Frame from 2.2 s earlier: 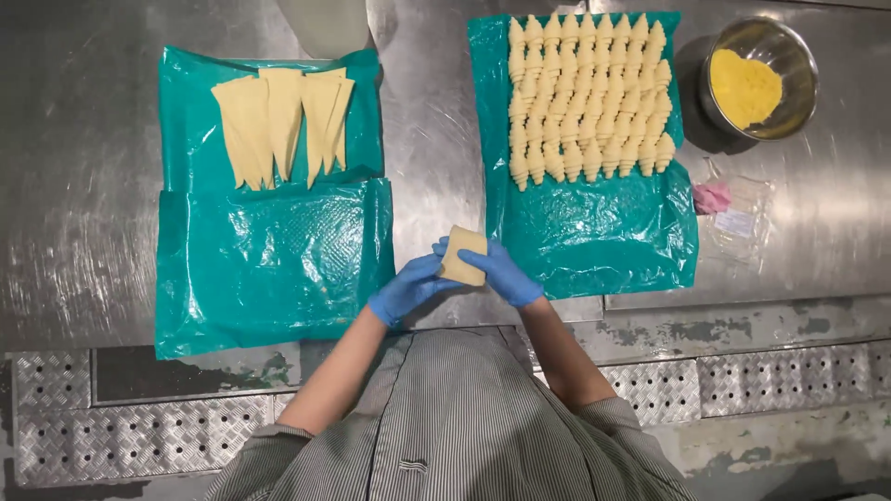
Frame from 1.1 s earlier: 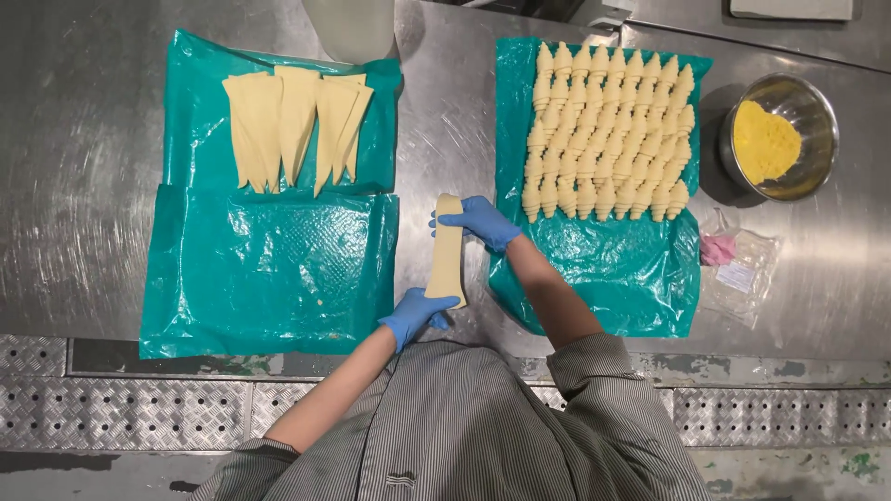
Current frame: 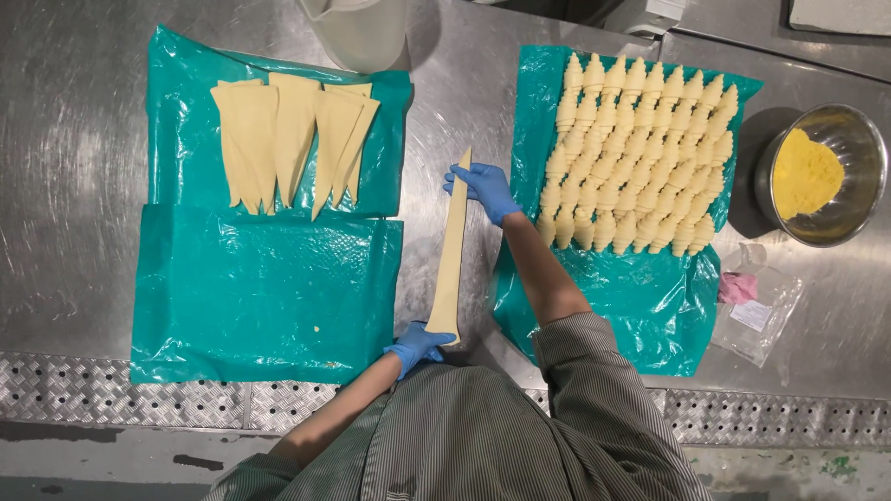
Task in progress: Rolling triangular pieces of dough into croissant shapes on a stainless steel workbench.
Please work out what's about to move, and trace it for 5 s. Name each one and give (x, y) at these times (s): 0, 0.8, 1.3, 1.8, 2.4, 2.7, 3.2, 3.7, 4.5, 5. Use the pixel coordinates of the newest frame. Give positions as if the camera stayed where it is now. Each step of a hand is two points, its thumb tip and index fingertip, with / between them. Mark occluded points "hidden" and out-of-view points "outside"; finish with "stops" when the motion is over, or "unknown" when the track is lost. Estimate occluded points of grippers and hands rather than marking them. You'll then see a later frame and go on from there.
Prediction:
triangular croissant dough piece: (451, 260) (452, 256) (449, 257) (450, 255) (448, 248) (448, 251) (447, 261) (449, 258) (450, 251) (451, 242)
left hand: (452, 336)/(447, 340) (459, 335)/(453, 337) (457, 339)/(423, 333) (435, 330)/(430, 305) (441, 308)/(437, 302) (444, 310)/(439, 300) (428, 319)/(432, 312) (436, 337)/(447, 313) (447, 323)/(451, 295) (447, 282)/(458, 265)
right hand: (457, 168)/(452, 169) (455, 149)/(451, 151) (460, 145)/(465, 124) (450, 329)/(453, 309) (448, 311)/(453, 303) (448, 304)/(455, 293) (457, 330)/(453, 310) (449, 336)/(450, 310) (458, 305)/(460, 279) (461, 310)/(467, 284)

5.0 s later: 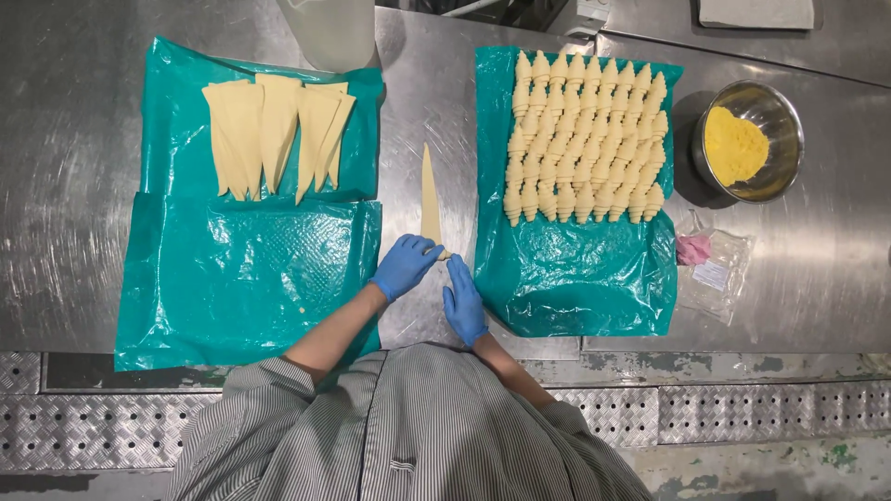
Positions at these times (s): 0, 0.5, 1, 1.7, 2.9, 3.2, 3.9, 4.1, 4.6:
triangular croissant dough piece: (432, 223) (433, 214) (467, 246) (487, 280) (492, 285) (494, 280) (505, 280) stops
left hand: (431, 262)/(439, 245) (438, 256)/(443, 242) (464, 242)/(471, 228) (489, 294)/(495, 270) (494, 294)/(501, 269) (500, 292)/(504, 262) (513, 295)/(514, 263) (519, 296)/(521, 268) (511, 292)/(509, 262)
right hand: (445, 287)/(449, 260) (456, 240)/(459, 219) (481, 257)/(485, 227) (512, 292)/(521, 293) (517, 303)/(529, 285) (525, 298)/(538, 281) (543, 299)/(552, 286) (534, 300)/(542, 285) (535, 295)/(540, 282)

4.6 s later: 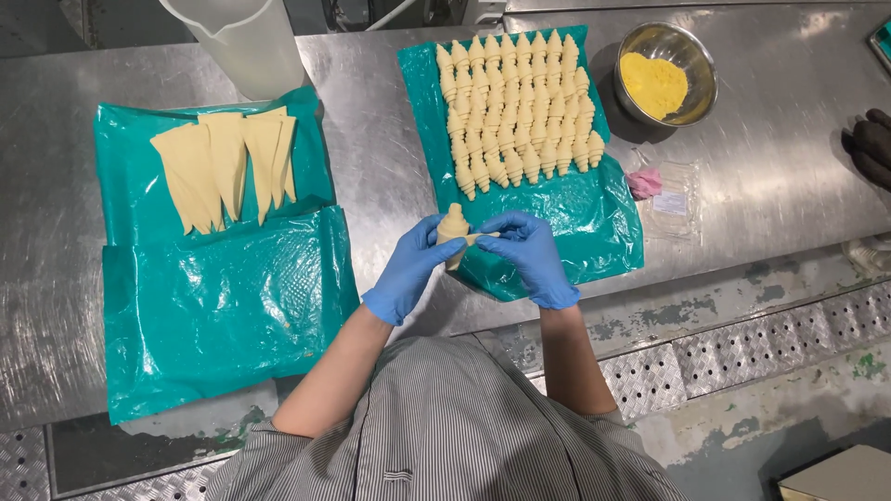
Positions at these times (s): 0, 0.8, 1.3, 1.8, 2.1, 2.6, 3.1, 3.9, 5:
triangular croissant dough piece: (454, 234) (455, 227) (465, 246) (470, 205) (468, 202) (478, 208) stops
triangular croissant dough piece: (188, 170) (188, 170) (188, 170) (188, 170) (188, 170) (188, 170) (188, 170) (183, 161) (427, 281)
left hand: (457, 243)/(454, 220) (454, 234)/(457, 213) (450, 238)/(476, 243) (419, 274)/(414, 280) (421, 274)/(417, 280) (345, 219)/(340, 219) (207, 152)/(198, 137) (229, 181)/(226, 179) (441, 303)/(438, 293)
right hand: (483, 242)/(485, 229) (481, 234)/(480, 223) (470, 252)/(458, 237) (459, 213)/(477, 198) (462, 209)/(474, 197) (389, 254)/(382, 231) (388, 248)/(385, 226) (387, 255)/(383, 228) (417, 294)/(412, 284)

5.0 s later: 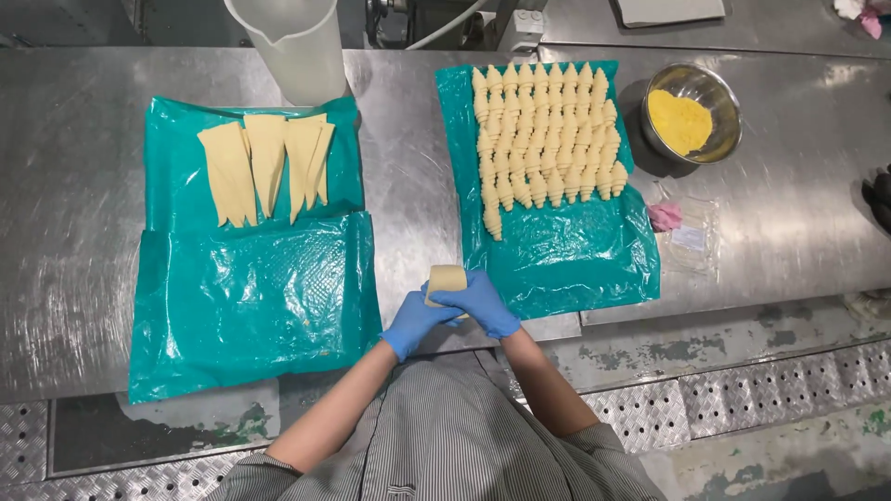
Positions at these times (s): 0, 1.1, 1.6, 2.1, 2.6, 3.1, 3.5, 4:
triangular croissant dough piece: (447, 284) (436, 270) (429, 249) (427, 245) (430, 242) (423, 241) (425, 251) (418, 242)
left hand: (456, 307)/(454, 297) (452, 320)/(448, 323) (446, 319)/(445, 323) (446, 316)/(442, 321) (451, 317)/(447, 324) (448, 308)/(438, 327) (441, 317)/(409, 318) (423, 302)/(420, 290)
right hand: (436, 295)/(431, 285) (428, 234)/(422, 238) (419, 170)/(414, 176) (422, 161)/(417, 163) (419, 152)/(412, 156) (405, 158)/(404, 139) (423, 163)/(429, 141) (429, 300)/(429, 286)

